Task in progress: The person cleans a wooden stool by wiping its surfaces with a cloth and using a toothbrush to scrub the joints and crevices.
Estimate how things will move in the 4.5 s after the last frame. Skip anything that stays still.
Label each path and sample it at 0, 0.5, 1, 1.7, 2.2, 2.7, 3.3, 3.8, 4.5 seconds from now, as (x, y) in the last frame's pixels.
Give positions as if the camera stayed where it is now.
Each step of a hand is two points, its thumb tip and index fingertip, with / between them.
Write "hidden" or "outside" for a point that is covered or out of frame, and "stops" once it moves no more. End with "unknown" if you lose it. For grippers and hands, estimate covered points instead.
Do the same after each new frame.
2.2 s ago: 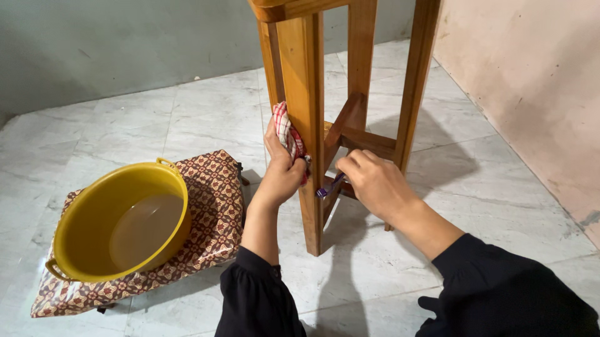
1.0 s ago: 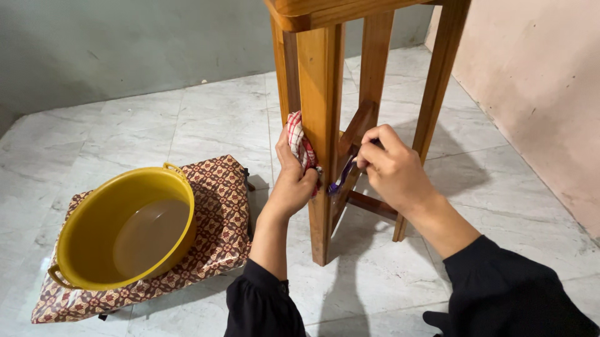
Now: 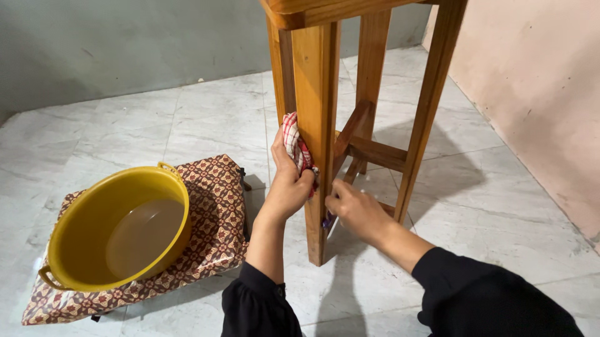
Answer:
red and white checked cloth: (297, 147) (293, 144) (299, 147) (300, 155) (299, 157) (300, 61) (294, 112) (296, 154) (299, 150)
purple toothbrush: (329, 216) (325, 223) (330, 224) (356, 178) (412, 173) (424, 175) (420, 171) (415, 178) (411, 192)
left hand: (304, 171)/(283, 123) (301, 169)/(281, 120) (305, 172)/(288, 123) (320, 173)/(289, 125) (319, 167)/(282, 138) (325, 57)/(273, 29) (320, 121)/(278, 91) (319, 167)/(284, 131) (320, 162)/(288, 128)
right hand: (335, 203)/(333, 203) (329, 210)/(329, 208) (336, 209)/(331, 201) (369, 168)/(369, 168) (421, 174)/(424, 176) (432, 182)/(437, 183) (429, 178)/(436, 182) (425, 186)/(430, 189) (418, 202)/(426, 207)

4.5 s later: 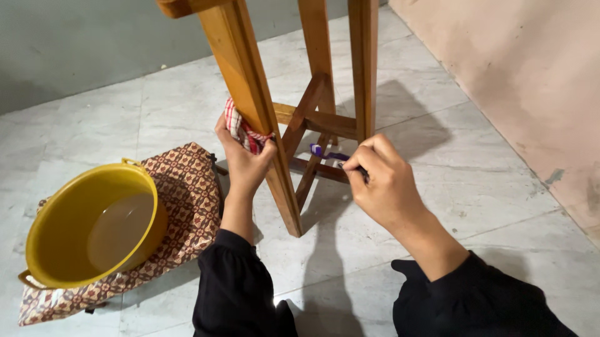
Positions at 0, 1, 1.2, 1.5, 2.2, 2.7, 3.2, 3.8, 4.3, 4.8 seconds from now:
red and white checked cloth: (246, 131) (284, 222) (286, 225) (283, 218) (243, 134) (259, 167) (239, 127) (263, 168) (246, 145) (264, 161)
purple toothbrush: (339, 157) (329, 162) (330, 163) (333, 164) (340, 169) (330, 170) (318, 170) (310, 172) (308, 166) (326, 115)
left hand: (268, 140)/(231, 110) (297, 226)/(274, 211) (300, 229)/(275, 217) (294, 220)/(274, 205) (264, 133)/(232, 120) (279, 168)/(249, 152) (259, 127)/(223, 109) (281, 172)/(249, 152) (264, 139)/(235, 123) (282, 158)/(258, 139)
right hand: (348, 166)/(353, 169) (337, 170)/(339, 171) (338, 171)/(339, 172) (341, 170)/(342, 171) (348, 174)/(352, 176) (338, 173)/(339, 173) (327, 173)/(327, 174) (318, 175)/(318, 174) (316, 168)/(317, 166) (364, 133)/(369, 129)

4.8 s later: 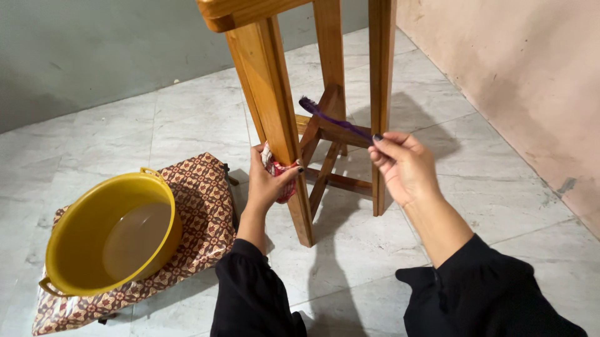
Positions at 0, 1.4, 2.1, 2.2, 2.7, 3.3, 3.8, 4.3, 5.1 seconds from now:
red and white checked cloth: (278, 169) (261, 148) (259, 149) (258, 149) (258, 151) (259, 151) (261, 151) stops
purple toothbrush: (341, 124) (304, 149) (299, 166) (297, 158) (296, 155) (293, 164) (295, 171) (297, 187) (295, 169)
left hand: (296, 166)/(272, 148) (272, 141)/(255, 116) (271, 140)/(253, 119) (270, 140)/(252, 118) (268, 141)/(250, 122) (269, 142)/(252, 124) (272, 141)/(255, 123) stops
right hand: (379, 140)/(384, 136) (312, 179)/(305, 148) (304, 193)/(299, 159) (303, 188)/(299, 154) (301, 184)/(298, 151) (297, 193)/(295, 161) (299, 197)/(295, 168) (299, 209)/(292, 184) (297, 193)/(291, 167)

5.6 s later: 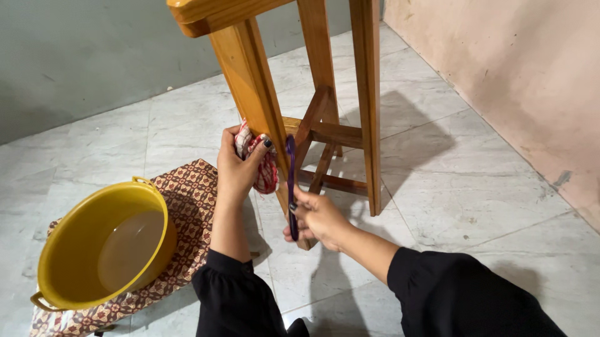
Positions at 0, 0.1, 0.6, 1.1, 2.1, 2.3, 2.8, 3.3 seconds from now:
red and white checked cloth: (256, 154) (260, 158) (269, 166) (259, 134) (291, 213) (284, 202) (255, 129) (224, 52)
purple toothbrush: (292, 186) (295, 198) (309, 184) (312, 185) (315, 179) (316, 178) (324, 173) (323, 168)
left hand: (267, 141)/(249, 130) (271, 145)/(250, 133) (290, 161)/(249, 133) (282, 123)/(241, 114) (302, 203)/(274, 190) (298, 196)/(271, 187) (278, 118)/(235, 111) (251, 31)/(190, 23)
right hand: (294, 206)/(286, 184) (298, 211)/(290, 194) (314, 203)/(306, 183) (317, 206)/(308, 185) (318, 198)/(310, 180) (320, 197)/(311, 178) (328, 192)/(319, 174) (329, 188)/(320, 169)

